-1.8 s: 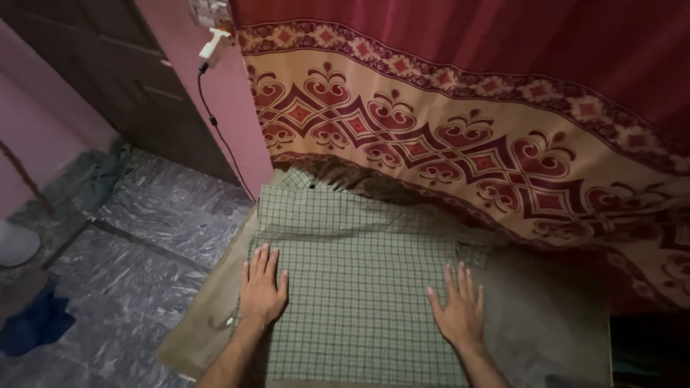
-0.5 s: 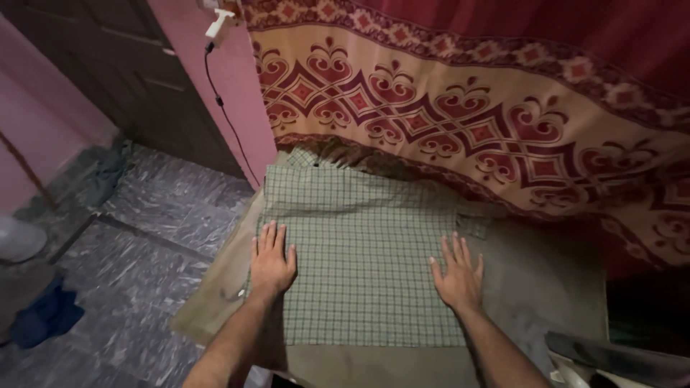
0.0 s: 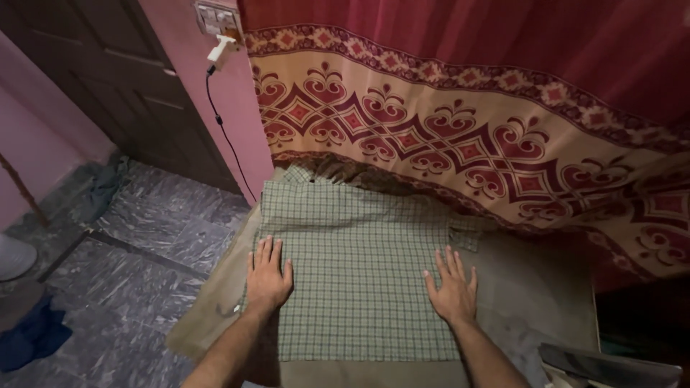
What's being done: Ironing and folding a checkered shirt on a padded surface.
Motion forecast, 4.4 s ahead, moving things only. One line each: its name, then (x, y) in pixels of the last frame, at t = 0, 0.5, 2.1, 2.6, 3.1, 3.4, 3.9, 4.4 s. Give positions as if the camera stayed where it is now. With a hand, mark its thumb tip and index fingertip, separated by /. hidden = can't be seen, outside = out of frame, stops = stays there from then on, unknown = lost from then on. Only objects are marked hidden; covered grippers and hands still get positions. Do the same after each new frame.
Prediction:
cream and steel clothes iron: (599, 377) (599, 377) hidden (599, 379) (594, 372) (592, 371) (585, 338) (466, 346)
left hand: (289, 262)/(277, 240) (289, 264)/(278, 241) (287, 264)/(276, 243) (286, 266)/(279, 245) (286, 265)/(279, 244) (285, 264)/(279, 243) (345, 314)/(339, 281) (348, 318)/(343, 285)

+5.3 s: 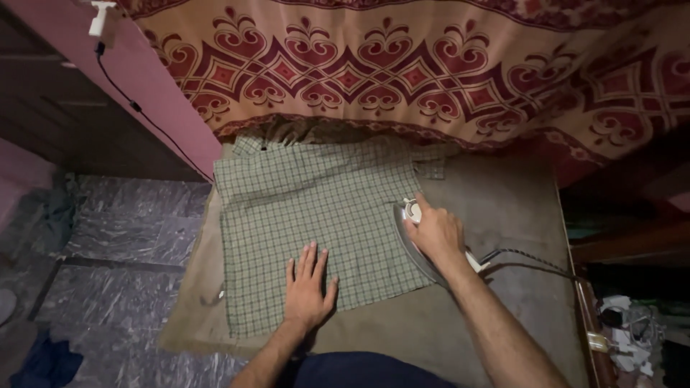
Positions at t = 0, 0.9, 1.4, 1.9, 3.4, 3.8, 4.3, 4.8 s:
cream and steel clothes iron: (431, 244) (427, 269) (424, 225) (417, 256) (379, 262) (381, 276) (382, 288) (367, 266)
left hand: (335, 280)/(323, 250) (335, 280)/(323, 251) (334, 280)/(323, 253) (333, 280)/(322, 253) (316, 278)/(312, 254) stops
right hand: (406, 221)/(418, 193) (398, 251)/(409, 219) (402, 201)/(416, 174) (391, 235)/(402, 205) (349, 252)/(350, 219) (350, 272)/(347, 238) (346, 286)/(344, 252) (337, 257)/(337, 226)

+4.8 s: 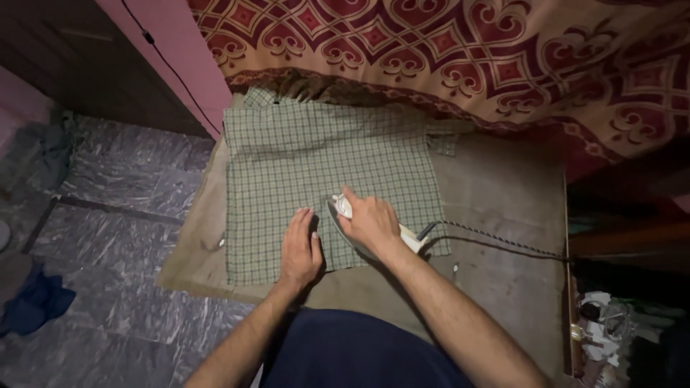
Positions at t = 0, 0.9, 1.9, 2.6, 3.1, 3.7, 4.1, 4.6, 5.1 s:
cream and steel clothes iron: (369, 228) (363, 245) (341, 233) (344, 270) (334, 253) (318, 237) (326, 262) (321, 267) (303, 248)
left hand: (313, 235)/(310, 211) (309, 235)/(304, 212) (266, 245)/(247, 223) (268, 247)/(249, 224) (269, 247)/(251, 225) (266, 246)/(249, 224) (259, 256)/(249, 231) stops
right hand: (340, 216)/(344, 186) (334, 235)/(336, 203) (310, 222)/(313, 196) (311, 266)/(310, 231) (304, 244)/(306, 215) (289, 227)/(292, 194) (295, 261)/(296, 223) (290, 265)/(286, 229) (276, 244)/(280, 212)

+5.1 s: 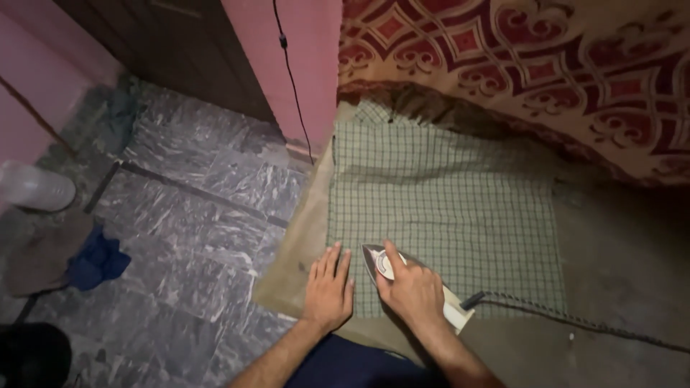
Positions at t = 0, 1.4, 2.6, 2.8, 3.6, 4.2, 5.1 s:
cream and steel clothes iron: (411, 285) (399, 294) (389, 316) (387, 316) (401, 318) (389, 306) (391, 305)
left hand: (350, 280)/(344, 249) (339, 275)/(341, 248) (330, 272)/(335, 248) (323, 273)/(334, 247) (321, 275)/(321, 272) (330, 304)/(319, 304) (325, 308)/(312, 298)
right hand: (379, 274)/(387, 239) (372, 275)/(386, 247) (360, 321)/(356, 277) (360, 323)/(352, 279) (379, 335)/(358, 297) (360, 317)/(348, 279) (364, 317)/(347, 280)

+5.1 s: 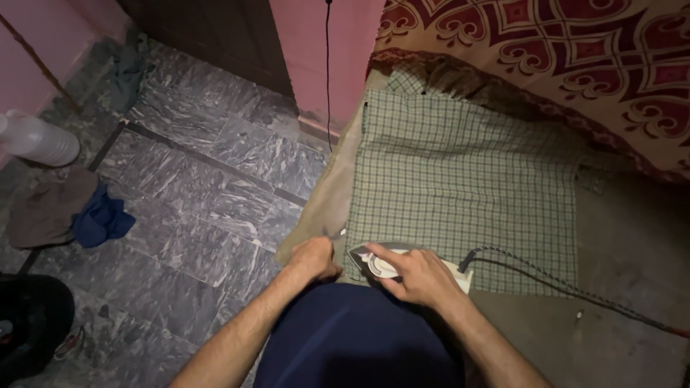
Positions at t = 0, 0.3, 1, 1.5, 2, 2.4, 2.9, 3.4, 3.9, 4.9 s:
cream and steel clothes iron: (410, 269) (400, 259) (396, 230) (403, 247) (403, 232) (390, 202) (389, 181) (399, 236) (404, 207) (408, 228)
left hand: (339, 272)/(326, 262) (338, 276)/(329, 264) (354, 246)/(344, 228) (353, 242)/(337, 200) stops
right hand: (382, 279)/(367, 243) (375, 265)/(364, 228) (368, 219)/(376, 183) (377, 237)/(385, 203) (377, 221)/(386, 189) (368, 188)/(379, 156) (370, 163)/(384, 133) (373, 223)/(384, 192) (381, 189)/(396, 158) (384, 208)/(401, 180)

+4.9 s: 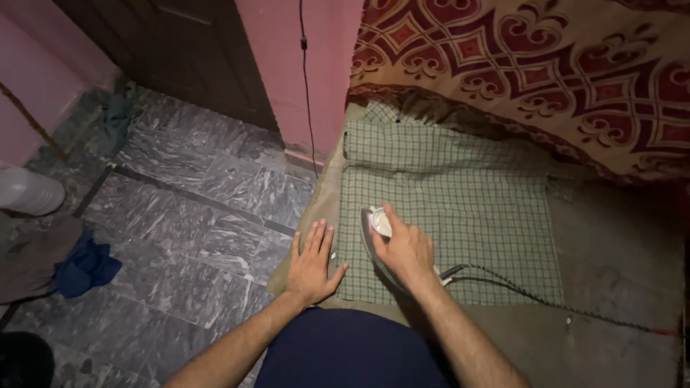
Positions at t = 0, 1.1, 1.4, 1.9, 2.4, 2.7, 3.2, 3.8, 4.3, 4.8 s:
cream and steel clothes iron: (397, 249) (381, 208) (380, 205) (383, 245) (400, 245) (415, 217) (434, 202) (447, 238) (449, 265) (469, 226)
left hand: (346, 265)/(329, 226) (345, 265)/(331, 227) (345, 266)/(331, 227) (344, 266)/(330, 227) (346, 266)/(331, 226) (345, 265)/(332, 226) (345, 264)/(332, 224) (349, 266)/(336, 226) (367, 249)/(356, 220) (370, 254)/(363, 224)
right hand: (373, 231)/(387, 203) (360, 189)/(373, 161) (359, 185)/(372, 157) (359, 230)/(372, 199) (378, 228)/(391, 200) (393, 198)/(407, 169) (410, 190)/(418, 158) (419, 222)/(429, 193) (421, 255)/(429, 221) (445, 205)/(461, 177)

